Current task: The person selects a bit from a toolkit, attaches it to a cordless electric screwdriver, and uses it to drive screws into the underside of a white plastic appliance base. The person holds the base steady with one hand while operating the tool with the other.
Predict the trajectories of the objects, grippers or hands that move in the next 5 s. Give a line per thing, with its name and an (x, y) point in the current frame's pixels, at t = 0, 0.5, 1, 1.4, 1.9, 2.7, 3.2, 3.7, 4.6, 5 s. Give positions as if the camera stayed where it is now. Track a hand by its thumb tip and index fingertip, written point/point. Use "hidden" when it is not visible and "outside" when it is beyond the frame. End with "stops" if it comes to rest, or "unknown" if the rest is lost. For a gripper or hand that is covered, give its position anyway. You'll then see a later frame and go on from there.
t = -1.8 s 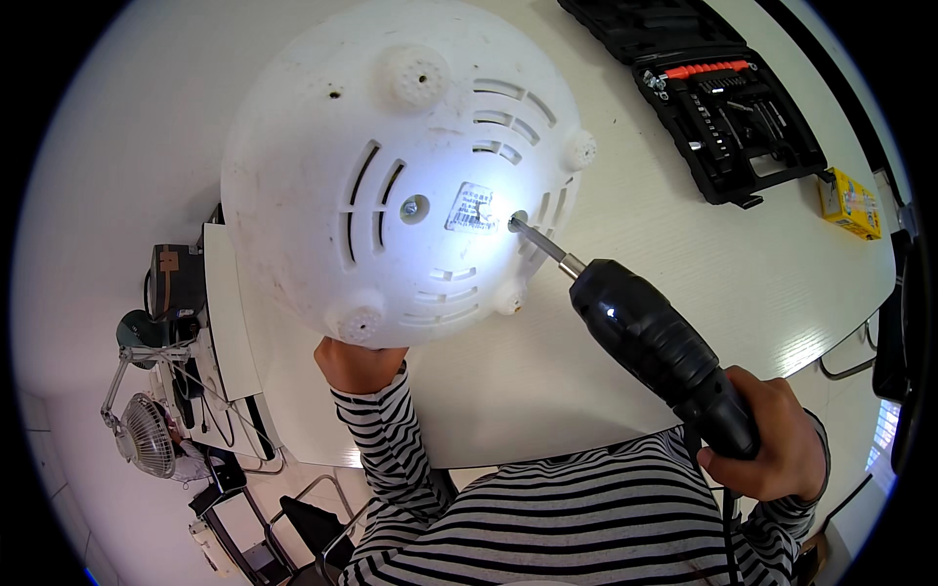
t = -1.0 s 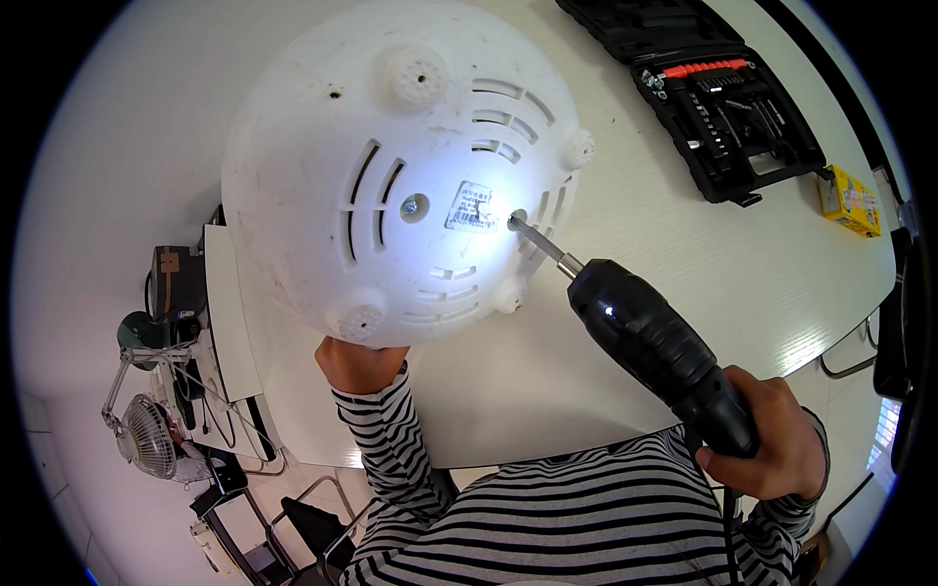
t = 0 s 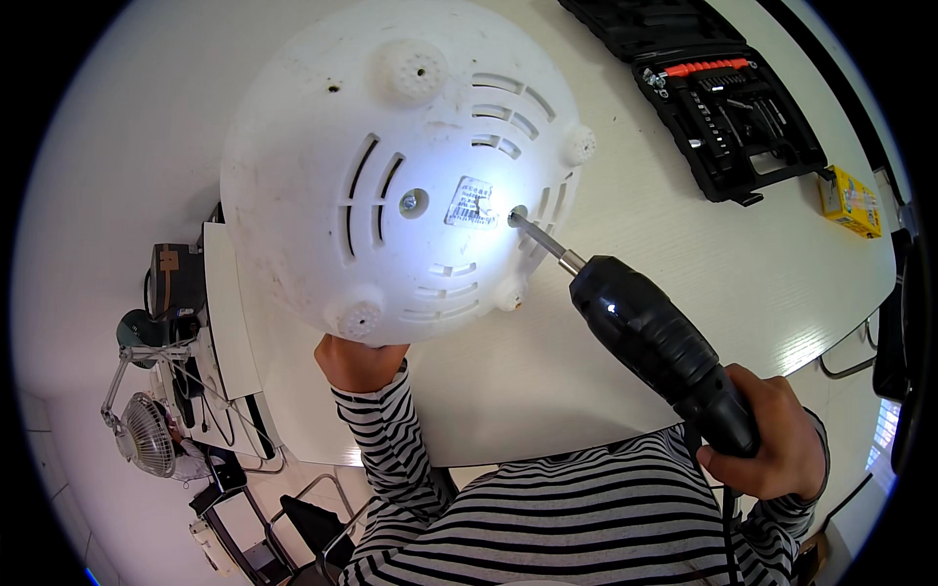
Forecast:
white round plastic appliance base: (403, 168) (402, 168) (402, 169) (405, 166) (408, 176) (399, 185) (418, 184) (414, 188) (414, 182) (414, 176)
black electric screwdriver: (657, 340) (657, 341) (657, 337) (729, 292) (733, 242) (734, 253) (737, 259) (728, 252) (700, 242) (689, 239)
left hand: (414, 309)/(372, 280) (411, 310)/(371, 281) (409, 308)/(368, 283) (412, 310)/(370, 279) (417, 308)/(385, 275) (419, 306)/(392, 273) (422, 298)/(396, 265) (416, 303)/(391, 272) (419, 318)/(372, 286) (420, 327)/(374, 298)
right hand: (707, 465)/(710, 402) (709, 463)/(710, 401) (704, 458)/(706, 393) (726, 425)/(708, 371) (705, 357)/(701, 309) (710, 357)/(709, 322) (712, 364)/(713, 331) (703, 357)/(705, 322) (682, 355)/(676, 310) (678, 346)/(671, 301)

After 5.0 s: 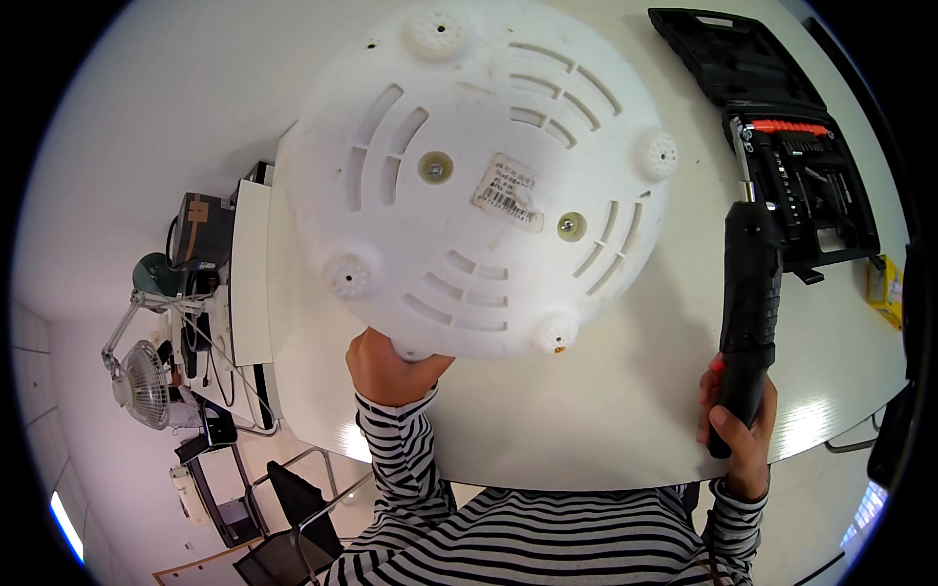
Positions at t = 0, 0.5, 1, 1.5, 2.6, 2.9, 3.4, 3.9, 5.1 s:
white round plastic appliance base: (481, 176) (488, 177) (492, 180) (495, 182) (496, 183) (497, 183) (495, 189) (491, 191) (498, 203)
black electric screwdriver: (749, 305) (751, 304) (750, 305) (751, 308) (761, 376) (693, 423) (684, 424) (689, 429) (709, 456)
right hand: (716, 412)/(716, 362) (715, 409)/(717, 361) (715, 411)/(717, 360) (715, 412)/(719, 363) (711, 499)/(713, 450) (682, 534)/(690, 488) (677, 536)/(691, 486) (684, 545)/(696, 492) outside/(715, 531)

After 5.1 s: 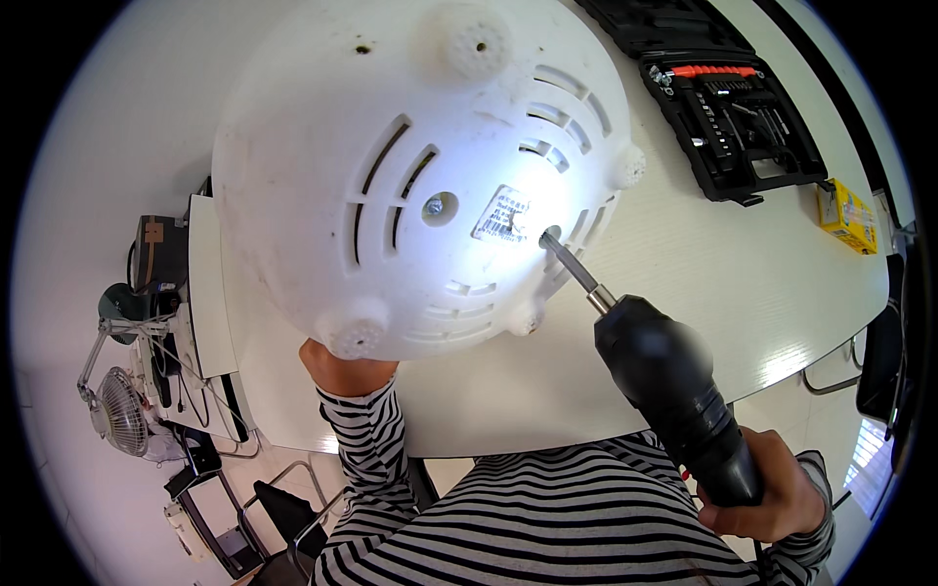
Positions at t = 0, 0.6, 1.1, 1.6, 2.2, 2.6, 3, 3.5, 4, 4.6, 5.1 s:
black electric screwdriver: (673, 388) (672, 388) (673, 387) (675, 387) (695, 389) (706, 380) (707, 378) (707, 376) (707, 372) (709, 369) (715, 367)
right hand: (703, 525)/(698, 467) (703, 528)/(695, 470) (706, 531)/(694, 471) (708, 525)/(708, 482) (734, 526)/(736, 468) (747, 521)/(748, 454) (750, 519)/(744, 451) (749, 521)/(746, 450) (752, 519)/(749, 449) (760, 520)/(761, 444) (773, 517)/(786, 430)

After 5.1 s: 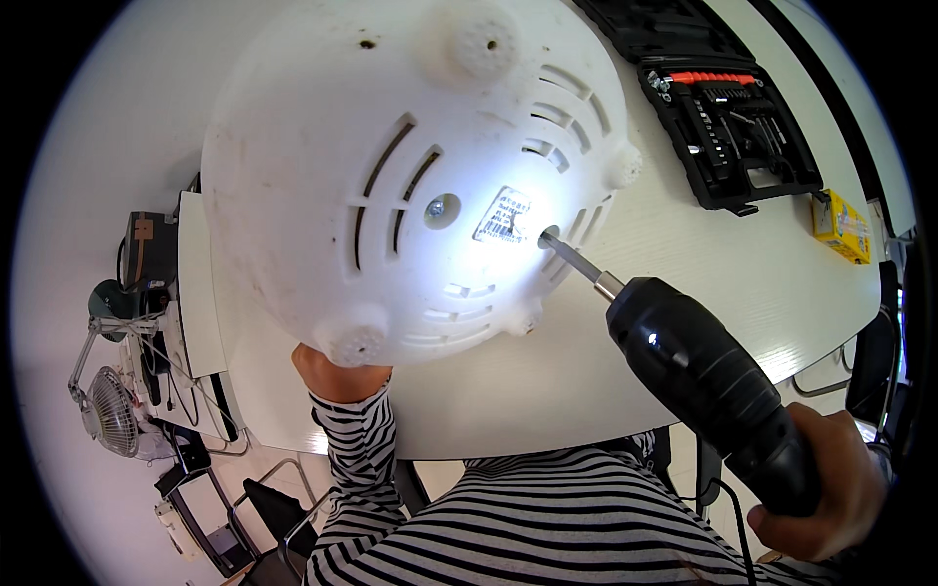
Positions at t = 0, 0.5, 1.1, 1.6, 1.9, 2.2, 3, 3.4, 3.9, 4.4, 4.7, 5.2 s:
black electric screwdriver: (706, 377) (708, 374) (708, 373) (708, 373) (709, 372) (708, 371) (709, 373) (709, 373) (698, 386) (697, 375) (694, 378) (687, 384)
right hand: (761, 524)/(775, 440) (768, 526)/(788, 423) (767, 525)/(789, 420) (768, 524)/(782, 425) (768, 523)/(793, 417) (766, 528)/(790, 414) (759, 523)/(767, 439) (766, 540)/(748, 482) (782, 514)/(712, 499) (733, 533)/(733, 467) (746, 543)/(724, 485) (783, 491)/(701, 501)

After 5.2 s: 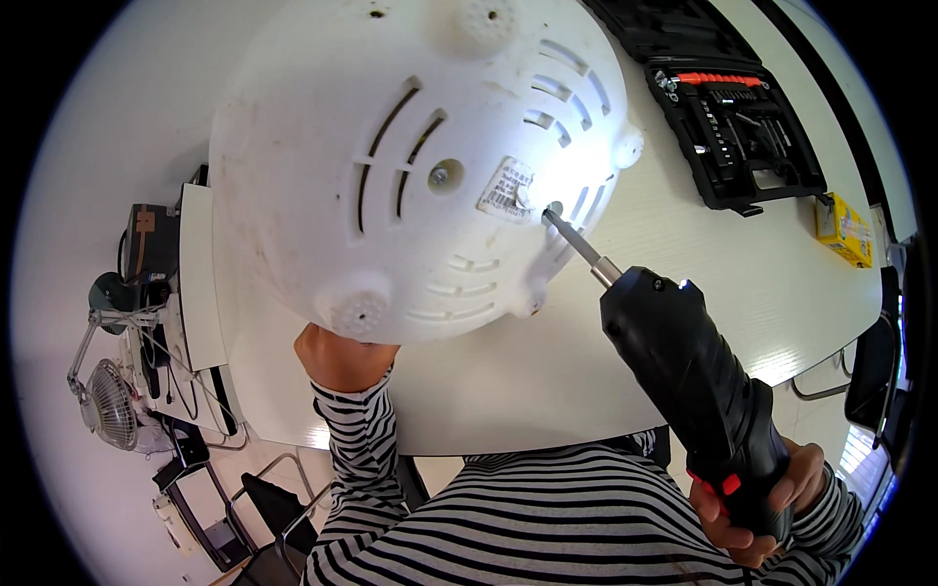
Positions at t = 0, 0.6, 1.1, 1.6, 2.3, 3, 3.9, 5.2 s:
white round plastic appliance base: (421, 151) (421, 152) (417, 153) (403, 148) (393, 171) (412, 170) (418, 164) (422, 163)
black electric screwdriver: (692, 381) (691, 382) (691, 379) (726, 393) (699, 362) (716, 360) (700, 373) (686, 383)
left hand: (398, 294)/(366, 269) (395, 294)/(364, 270) (396, 293)/(363, 268) (397, 295)/(356, 257) (365, 289)/(332, 260) (376, 301)/(337, 261) (391, 293)/(365, 269) (394, 290)/(371, 267)
right hand: (785, 489)/(705, 498) (781, 503)/(700, 502) (769, 523)/(710, 484) (758, 522)/(719, 478) (751, 444)/(767, 361) (782, 468)/(801, 371) (755, 525)/(723, 485) (740, 524)/(697, 501)

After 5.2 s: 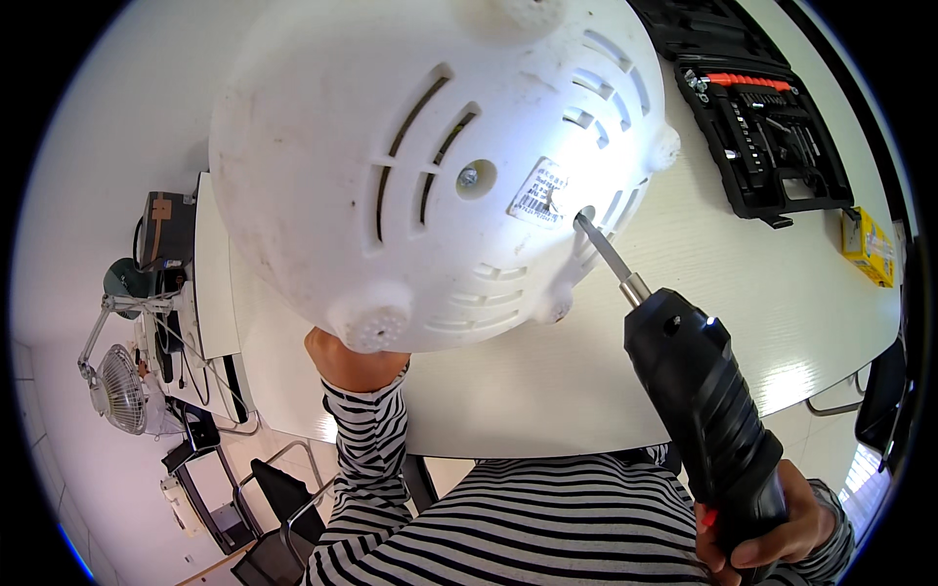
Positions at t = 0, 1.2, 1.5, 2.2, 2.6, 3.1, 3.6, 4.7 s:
white round plastic appliance base: (440, 157) (438, 150) (436, 149) (436, 147) (436, 146) (434, 144) (436, 141) (437, 136)
black electric screwdriver: (703, 403) (701, 397) (700, 394) (697, 394) (695, 393) (694, 392) (690, 393) (687, 386)
left hand: (408, 287)/(384, 264) (415, 290)/(382, 266) (415, 290)/(383, 266) (413, 290)/(380, 266) (417, 290)/(379, 263) (417, 293)/(377, 266) (419, 297)/(366, 260) (421, 296)/(361, 253)
right hand: (743, 556)/(703, 526) (742, 553)/(702, 521) (742, 553)/(699, 520) (739, 554)/(698, 521) (736, 553)/(696, 520) (734, 551)/(693, 520) (730, 550)/(694, 519) (721, 548)/(689, 500)

